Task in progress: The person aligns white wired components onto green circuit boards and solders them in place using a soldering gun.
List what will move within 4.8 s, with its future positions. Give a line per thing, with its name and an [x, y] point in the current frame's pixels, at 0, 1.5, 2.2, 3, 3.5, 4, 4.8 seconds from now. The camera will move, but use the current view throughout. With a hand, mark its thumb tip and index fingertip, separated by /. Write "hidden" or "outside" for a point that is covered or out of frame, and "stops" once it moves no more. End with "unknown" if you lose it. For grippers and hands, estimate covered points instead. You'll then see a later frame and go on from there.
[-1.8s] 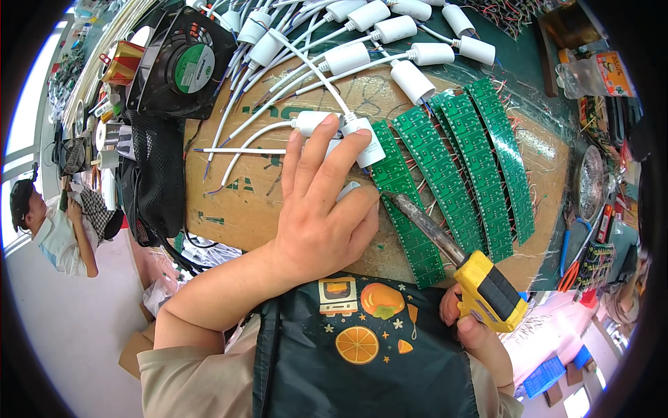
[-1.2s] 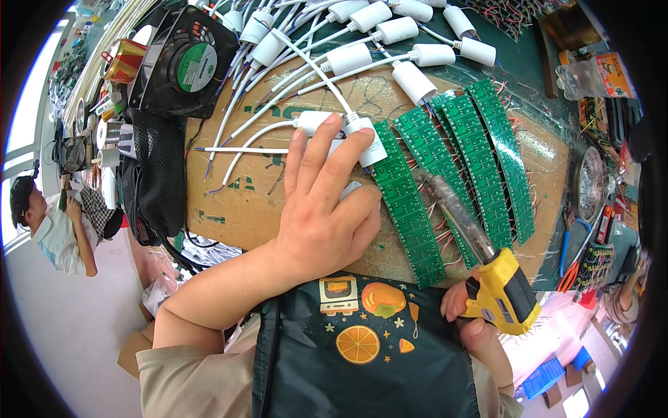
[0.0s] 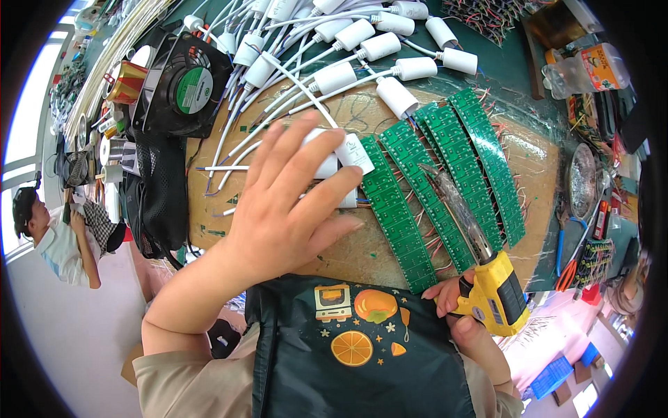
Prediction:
yellow soldering gun: [493, 276] [502, 269] [476, 297] stops
white lamp socket with cable: hidden [30, 197] [342, 225] [348, 228] stops
left hand: [334, 203]/[346, 165] [64, 231]/[23, 154] [339, 234]/[366, 217] [347, 239]/[371, 221] stops
right hand: [460, 328]/[459, 276] [469, 321]/[468, 256] [450, 335]/[447, 317] [446, 333]/[448, 322] [447, 330]/[450, 323] [445, 329]/[449, 327] [452, 331]/[451, 324]

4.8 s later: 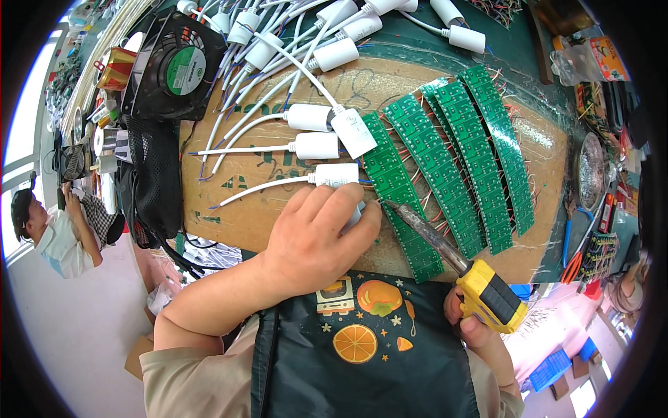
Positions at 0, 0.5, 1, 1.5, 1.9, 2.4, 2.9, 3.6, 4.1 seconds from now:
yellow soldering gun: [481, 284] [482, 284] [497, 279] [501, 260] [496, 260] [496, 257] [505, 253] stops
white lamp socket with cable: [352, 215] [353, 217] [353, 216] [356, 217] [363, 164] [362, 171] stops
white lamp socket with cable: hidden hidden hidden hidden hidden outside outside outside [315, 164]
left hand: [349, 228]/[375, 208] [352, 228]/[375, 209] [353, 228]/[375, 208] [352, 234]/[376, 209] [343, 187]/[361, 162] [370, 24]/outside [383, 19]/outside outside [287, 178]/[359, 165]
right hand: [458, 323]/[457, 314] [455, 325]/[454, 315] [471, 330]/[465, 264] [470, 318]/[464, 248] [471, 318]/[463, 248] [469, 314]/[463, 246] [476, 308]/[470, 240] unknown

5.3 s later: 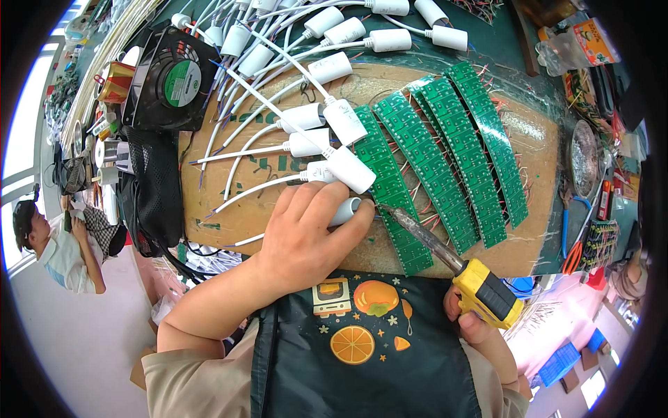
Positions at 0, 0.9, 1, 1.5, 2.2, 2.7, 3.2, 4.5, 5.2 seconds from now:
yellow soldering gun: [477, 283] [479, 283] [478, 282] [476, 281] [483, 285] [483, 285] [479, 283] [509, 283] [599, 239]
right hand: [452, 318]/[452, 312] [458, 320]/[453, 313] [457, 319]/[453, 311] [454, 315]/[453, 310] [461, 324]/[456, 312] [461, 324]/[457, 311] [458, 320]/[454, 311] [488, 325]/[478, 269] [587, 251]/[585, 234]

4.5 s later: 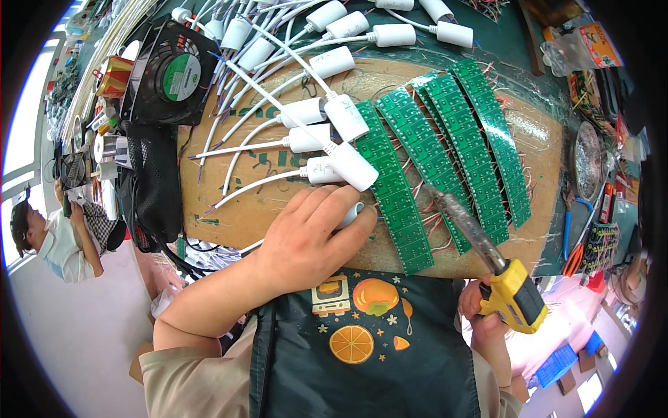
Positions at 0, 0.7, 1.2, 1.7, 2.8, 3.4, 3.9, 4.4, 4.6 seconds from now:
yellow soldering gun: [509, 284] [601, 242] [583, 280] [488, 298] [480, 288] stops
white lamp socket with cable: [350, 214] [336, 214] [347, 215] stops
right hand: [487, 327]/[478, 270] [588, 254]/[586, 237] [555, 314]/[562, 256] [455, 332]/[454, 315] [454, 326]/[453, 311] [458, 323]/[453, 306] [465, 324]/[455, 301] stops

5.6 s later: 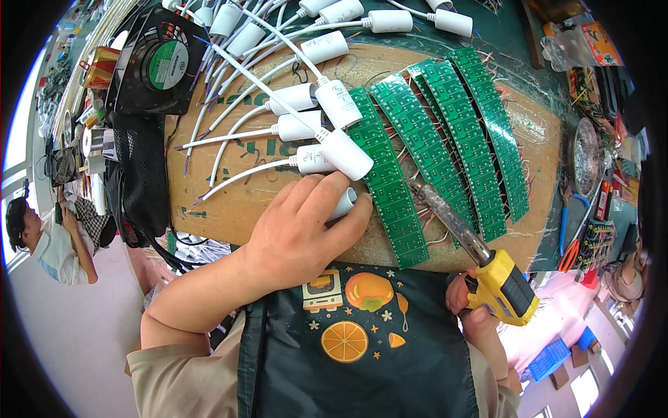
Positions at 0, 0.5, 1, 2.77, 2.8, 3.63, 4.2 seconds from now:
yellow soldering gun: [497, 275] [518, 264] [519, 262] [520, 262] [519, 263] [479, 250] [485, 288]
white lamp socket with cable: [341, 204] [341, 205] [337, 205] [373, 151] stops
white lamp socket with cable: hidden hidden hidden [370, 119] [360, 174] [329, 200] [330, 190]
right hand: [474, 322]/[464, 262] [494, 306]/[485, 243] [496, 305]/[487, 244] [496, 303]/[484, 243] [496, 305]/[484, 244] [457, 313]/[440, 236] [458, 329]/[452, 306]

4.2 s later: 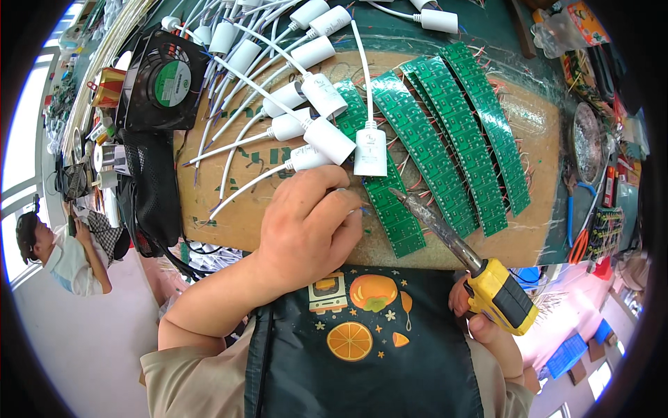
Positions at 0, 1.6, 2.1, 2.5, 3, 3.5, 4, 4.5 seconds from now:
yellow soldering gun: [492, 284] [477, 273] [482, 276] [486, 276] [485, 275] [484, 274] [480, 278] [479, 276]
white lamp socket with cable: [332, 194] [336, 206] [337, 206] [337, 206] [336, 206] [336, 208] [343, 215] [343, 214]
right hand: [465, 326]/[459, 304] [456, 310]/[454, 303] [459, 317]/[454, 298] [461, 320]/[457, 294] [462, 318]/[457, 295] [461, 319]/[456, 293] [456, 316]/[456, 304] [455, 313]/[454, 306]

